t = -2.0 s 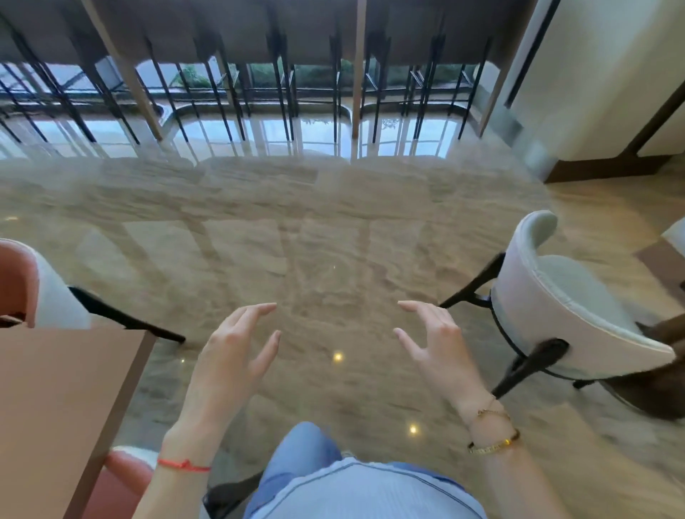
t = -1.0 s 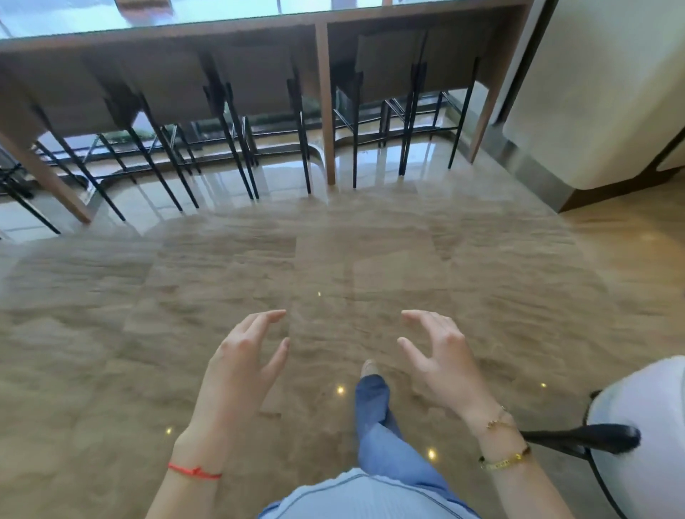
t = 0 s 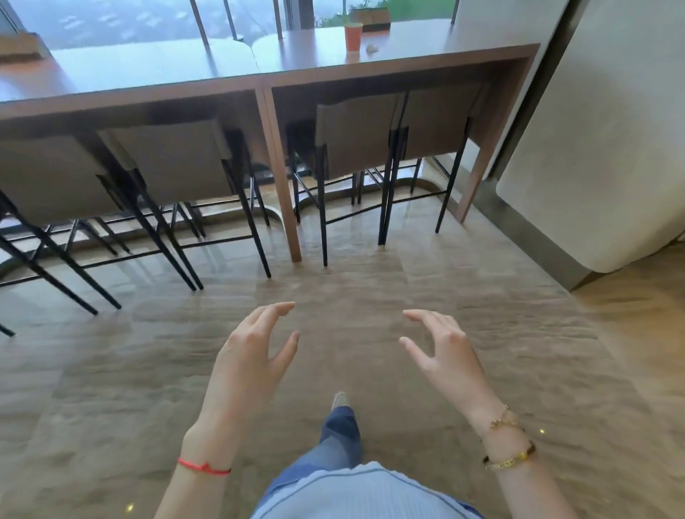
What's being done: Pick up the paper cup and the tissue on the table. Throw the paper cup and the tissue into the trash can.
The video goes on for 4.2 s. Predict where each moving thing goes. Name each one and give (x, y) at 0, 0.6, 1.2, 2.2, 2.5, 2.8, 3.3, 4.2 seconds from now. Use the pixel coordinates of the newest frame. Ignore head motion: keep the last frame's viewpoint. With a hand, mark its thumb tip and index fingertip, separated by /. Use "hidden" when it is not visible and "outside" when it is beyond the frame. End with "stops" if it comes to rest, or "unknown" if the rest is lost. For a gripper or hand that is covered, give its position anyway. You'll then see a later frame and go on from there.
red paper cup: (353, 37) (353, 37) (353, 37) (353, 29) (354, 32) (359, 25) (372, 38) (403, 96)
small crumpled white tissue: (371, 49) (371, 49) (371, 49) (371, 43) (372, 47) (380, 42) (411, 51) (433, 135)
left hand: (296, 337)/(293, 309) (325, 167)/(325, 153) (350, 70)/(347, 58) (359, 37)/(340, 16) (363, 37)/(344, 18) (368, 29)/(354, 17) (380, 45)/(370, 25) (396, 100)/(407, 78)
right hand: (402, 340)/(403, 315) (390, 186)/(392, 174) (395, 88)/(395, 78) (371, 42)/(370, 37) (371, 44)/(370, 46) (380, 39)/(378, 40) (410, 49)/(409, 47) (427, 126)/(430, 122)

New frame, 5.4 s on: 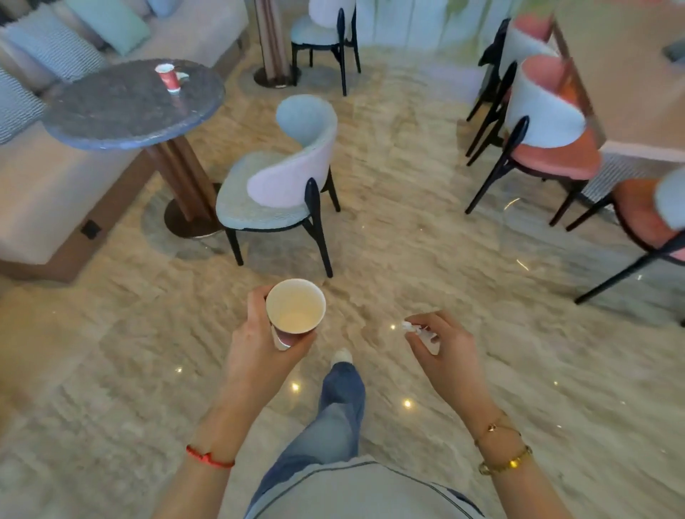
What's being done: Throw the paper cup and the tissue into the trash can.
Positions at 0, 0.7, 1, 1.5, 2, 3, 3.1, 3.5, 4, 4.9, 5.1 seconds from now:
red paper cup: (294, 311) (368, 166) (391, 126) (395, 88) (408, 39) (452, 1) (455, 0) outside outside (520, 22) (520, 22)
small crumpled white tissue: (417, 330) (453, 145) (470, 95) (468, 42) outside outside outside outside outside hidden hidden
left hand: (318, 334)/(282, 290) (393, 121)/(381, 89) (420, 76)/(408, 50) (427, 33)/(416, 13) outside outside outside outside outside outside outside
right hand: (408, 335)/(405, 325) (448, 149)/(448, 142) (464, 97)/(465, 92) (463, 44)/(463, 40) outside outside outside outside outside outside outside

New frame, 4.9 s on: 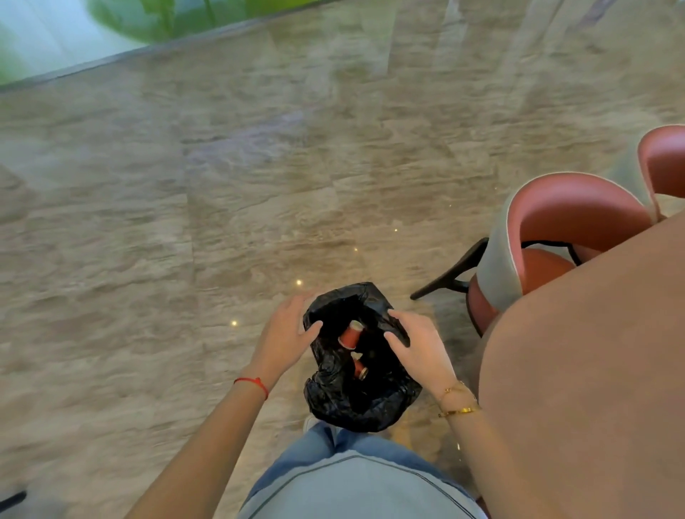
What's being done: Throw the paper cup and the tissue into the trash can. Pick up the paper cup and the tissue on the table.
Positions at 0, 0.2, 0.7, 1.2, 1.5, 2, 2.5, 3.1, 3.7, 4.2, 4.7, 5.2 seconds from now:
left hand: (321, 320)/(316, 290) (295, 329)/(292, 305) (216, 415)/(206, 387) outside outside unknown
right hand: (387, 332)/(390, 309) (383, 328)/(385, 303) (333, 360)/(329, 328) outside/(140, 490) outside outside unknown

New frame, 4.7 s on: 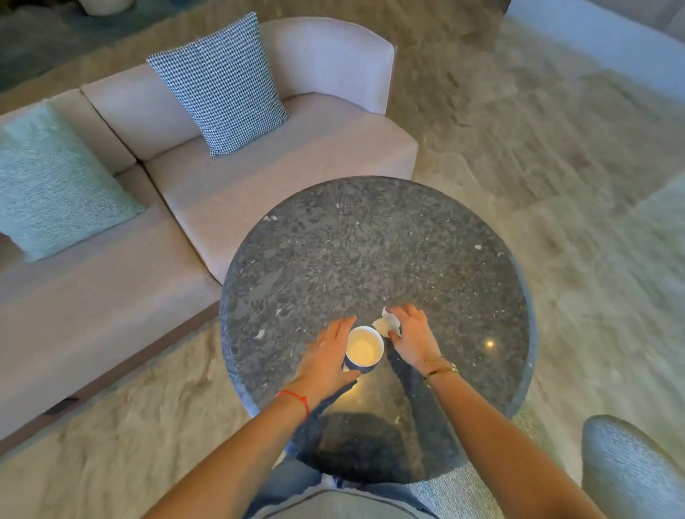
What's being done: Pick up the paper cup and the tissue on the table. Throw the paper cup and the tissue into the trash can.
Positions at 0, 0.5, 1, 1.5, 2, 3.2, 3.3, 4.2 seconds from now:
red paper cup: (364, 349) (365, 349) (324, 337) (301, 372) (321, 506) outside outside outside
crumpled white tissue: (387, 323) (388, 332) (412, 348) (438, 446) outside hidden hidden hidden
left hand: (364, 371)/(352, 316) (371, 362)/(360, 319) (331, 363)/(317, 313) (300, 443)/(287, 378) outside unknown
right hand: (393, 332)/(389, 311) (396, 334)/(391, 326) (412, 353)/(411, 344) (435, 459)/(439, 447) outside unknown

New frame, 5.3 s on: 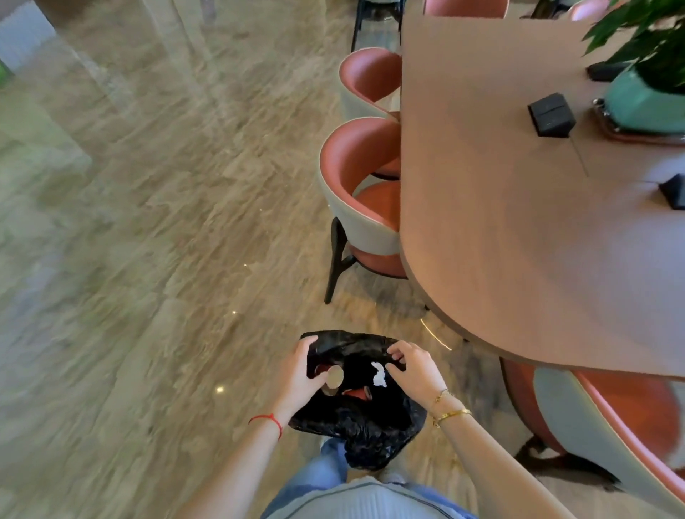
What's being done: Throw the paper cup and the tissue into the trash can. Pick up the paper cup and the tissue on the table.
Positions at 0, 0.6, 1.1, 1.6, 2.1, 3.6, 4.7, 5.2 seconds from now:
red paper cup: (330, 377) (338, 392) (338, 392) hidden hidden hidden hidden hidden
left hand: (328, 373)/(317, 340) (332, 345)/(340, 321) (475, 438)/(496, 414) outside outside unknown
right hand: (388, 363)/(389, 352) (427, 381)/(435, 360) outside outside unknown

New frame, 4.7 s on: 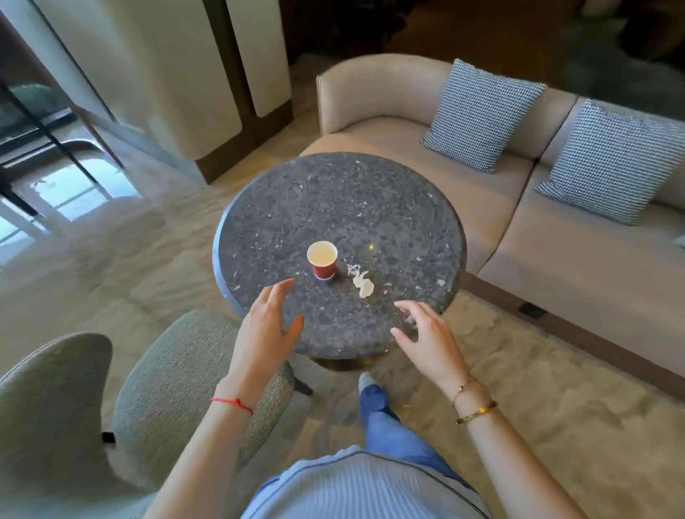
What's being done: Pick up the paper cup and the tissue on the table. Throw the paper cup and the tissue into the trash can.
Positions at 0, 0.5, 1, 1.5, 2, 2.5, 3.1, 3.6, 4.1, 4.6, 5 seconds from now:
red paper cup: (323, 260) (325, 255) (324, 261) (324, 251) (345, 263) (372, 336) outside hidden hidden hidden hidden
stained crumpled white tissue: (362, 281) (362, 281) (360, 281) (373, 253) (417, 273) (433, 413) outside hidden hidden hidden hidden
left hand: (301, 316)/(292, 281) (333, 262)/(311, 228) (334, 263)/(314, 236) (335, 253)/(317, 225) (354, 272)/(345, 234) (364, 357)/(384, 309) outside unknown
right hand: (395, 330)/(395, 305) (369, 268)/(362, 248) (363, 279)/(355, 272) (378, 252)/(378, 249) (423, 275)/(424, 268) (434, 419)/(445, 411) outside unknown

